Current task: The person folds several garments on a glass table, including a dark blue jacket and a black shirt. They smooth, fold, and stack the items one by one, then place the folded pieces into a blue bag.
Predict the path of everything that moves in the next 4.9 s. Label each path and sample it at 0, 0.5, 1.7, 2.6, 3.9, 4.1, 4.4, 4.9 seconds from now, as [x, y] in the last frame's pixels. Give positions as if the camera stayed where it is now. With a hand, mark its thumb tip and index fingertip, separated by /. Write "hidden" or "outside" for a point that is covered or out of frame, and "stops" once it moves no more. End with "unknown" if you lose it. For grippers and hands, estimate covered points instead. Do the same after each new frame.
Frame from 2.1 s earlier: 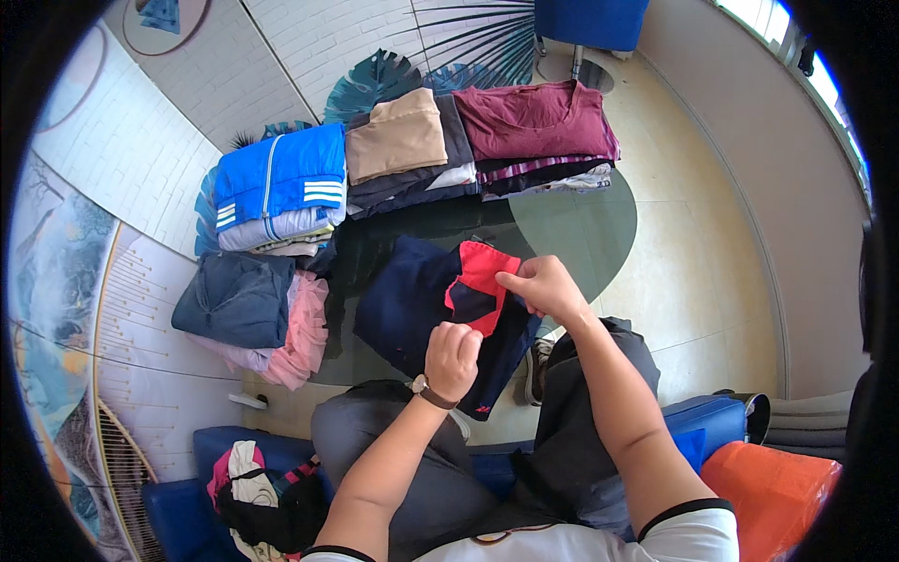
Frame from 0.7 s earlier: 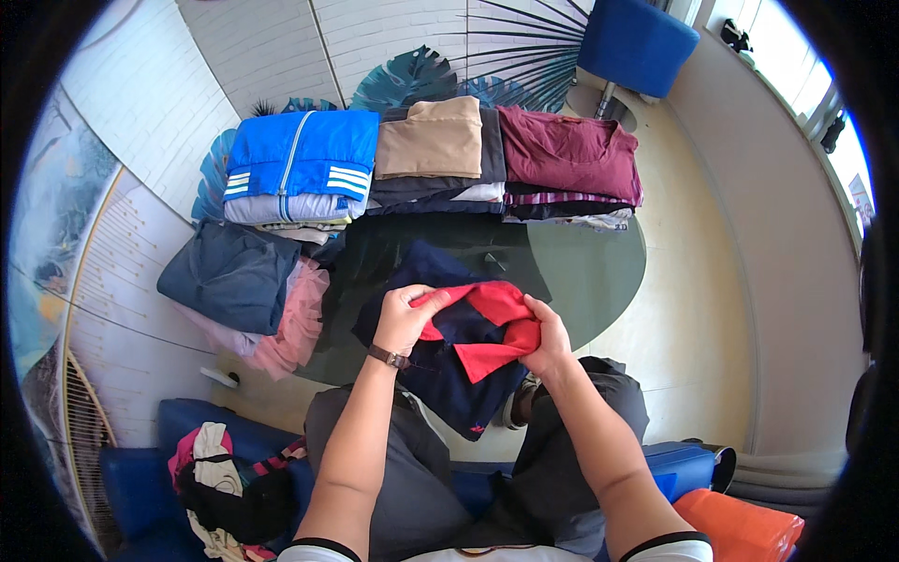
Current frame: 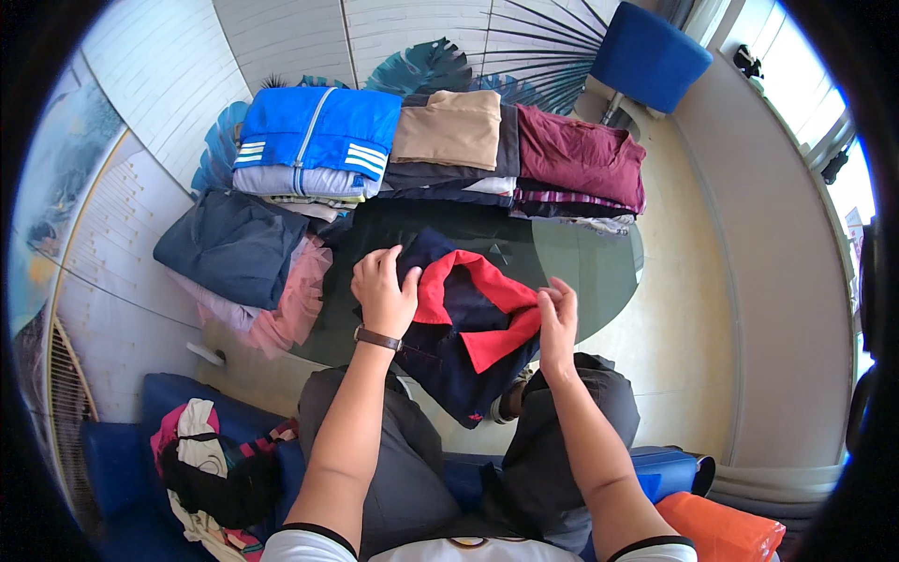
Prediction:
navy top with red collar: [449, 334] [463, 323] [457, 345] [443, 365] [235, 258] [236, 256] stops
left hand: [415, 273]/[402, 254] [411, 271]/[395, 272] [402, 340]/[400, 337] [375, 385]/[381, 362] [225, 265]/[186, 253] [228, 261]/[190, 253] [275, 311]/[225, 300] [256, 482]/[231, 473]
right hand: [536, 297]/[547, 282] [529, 291]/[533, 283] [520, 354]/[512, 349] [510, 374]/[503, 346] [245, 239]/[239, 212] [250, 233]/[246, 206] [253, 252]/[245, 221] [276, 475]/[266, 459]

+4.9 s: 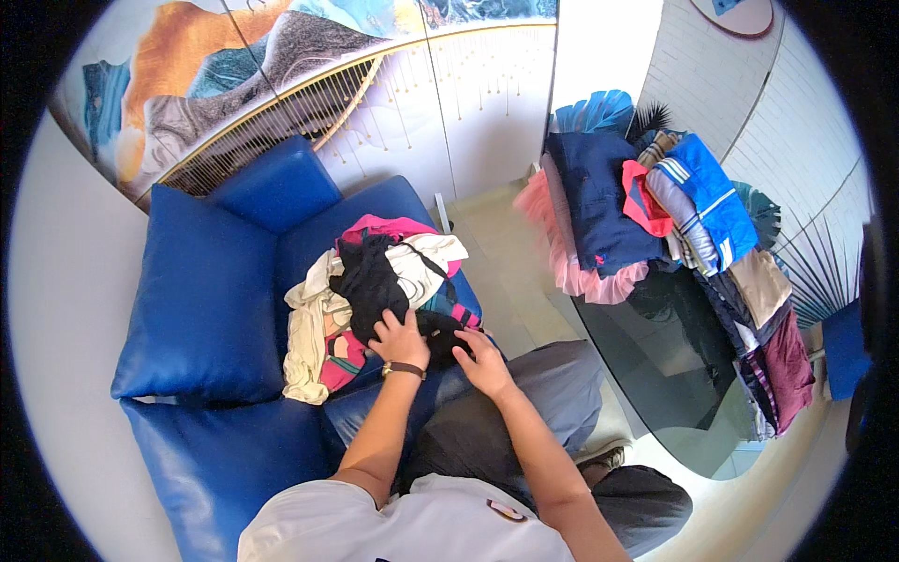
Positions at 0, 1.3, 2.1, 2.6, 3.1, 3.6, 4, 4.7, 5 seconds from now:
black garment: [391, 309] [702, 374] [681, 393] [735, 390] [704, 370] [694, 355] [693, 357] [694, 370] [694, 392]
left hand: [422, 334]/[413, 309] [625, 296]/[621, 288] [617, 321]/[622, 308] [643, 314]/[665, 311] [631, 312]/[635, 307] [657, 336]/[640, 316] [638, 301]/[627, 295] [620, 355]/[637, 334] [627, 327]/[641, 316]
right hand: [457, 349]/[460, 332] [767, 390]/[774, 386] [737, 414]/[751, 401] [761, 460]/[769, 457] [747, 449]/[761, 439] [711, 413]/[706, 438] [739, 419]/[732, 421] [733, 393]/[737, 393] [687, 439]/[698, 420]

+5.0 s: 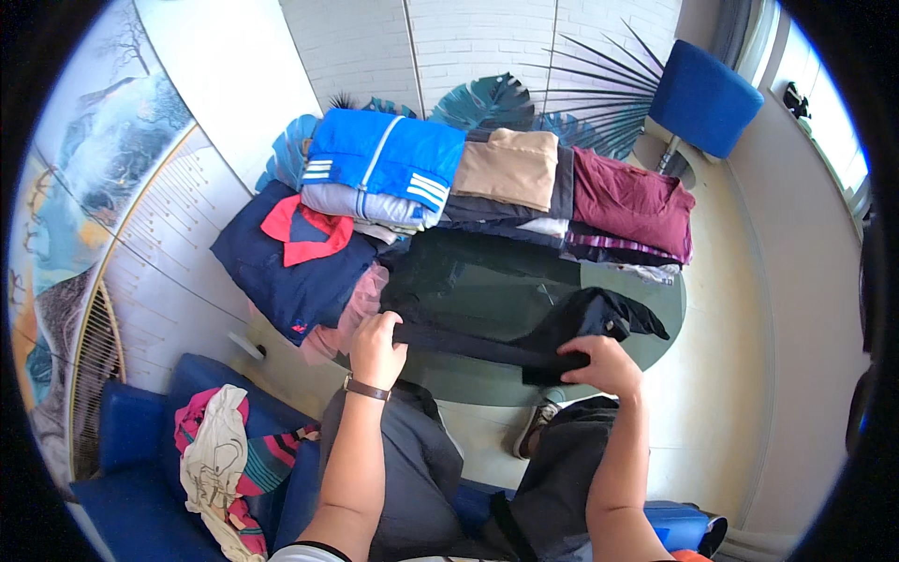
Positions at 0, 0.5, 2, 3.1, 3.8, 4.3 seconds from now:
black garment: [513, 346] [533, 256] [508, 327] [488, 340] [533, 340] [544, 320]
left hand: [399, 341]/[399, 322] [403, 304]/[420, 273] [516, 371]/[516, 361] [509, 375]/[509, 367] [453, 356]/[466, 342] [491, 374]/[503, 352]
right hand: [565, 379]/[564, 348] [650, 314]/[650, 282] [623, 294]/[617, 293] [587, 315]/[585, 317] [665, 301]/[670, 308] [687, 309]/[693, 308]

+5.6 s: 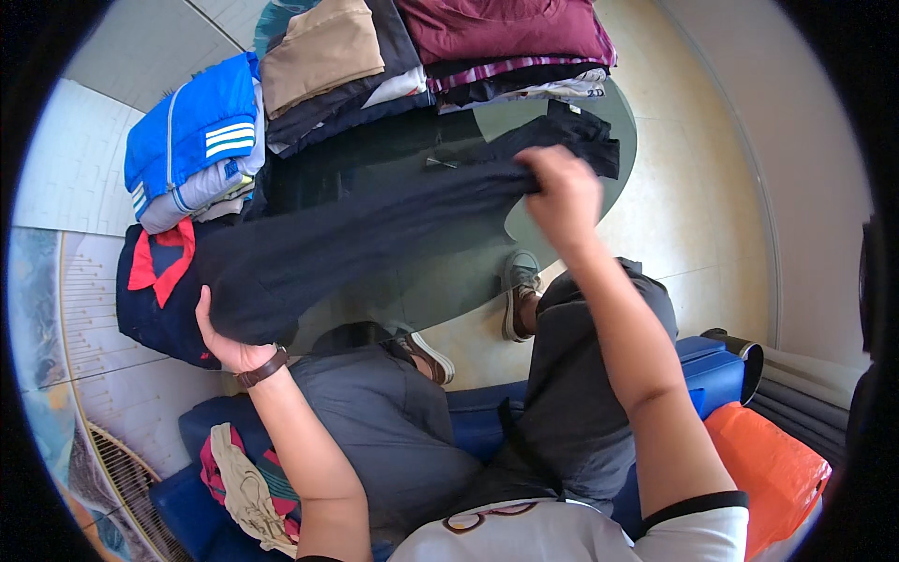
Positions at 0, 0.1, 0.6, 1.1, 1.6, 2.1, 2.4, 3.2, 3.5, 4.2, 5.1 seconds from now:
black garment: [379, 225] [403, 206] [452, 140] [412, 243] [435, 226] [432, 237] [429, 232] [452, 224] [452, 234] [434, 243] [431, 237]
left hand: [206, 291]/[221, 260] [209, 292]/[223, 258] [226, 255]/[240, 219] [279, 293]/[269, 267] [450, 275]/[447, 246] [463, 276]/[450, 270] [454, 237]/[431, 200] [464, 246]/[459, 223] [481, 264]/[483, 226] [492, 220]/[485, 201] [536, 178]/[541, 151]
right hand: [538, 189]/[528, 170] [597, 155]/[599, 130] [695, 121]/[703, 76] [526, 204]/[523, 197] [590, 152]/[594, 137] [598, 129]/[604, 109] [577, 138]/[596, 130] [605, 145]/[624, 125] [594, 145]/[615, 135] [587, 168]/[595, 157] [554, 168]/[554, 161]

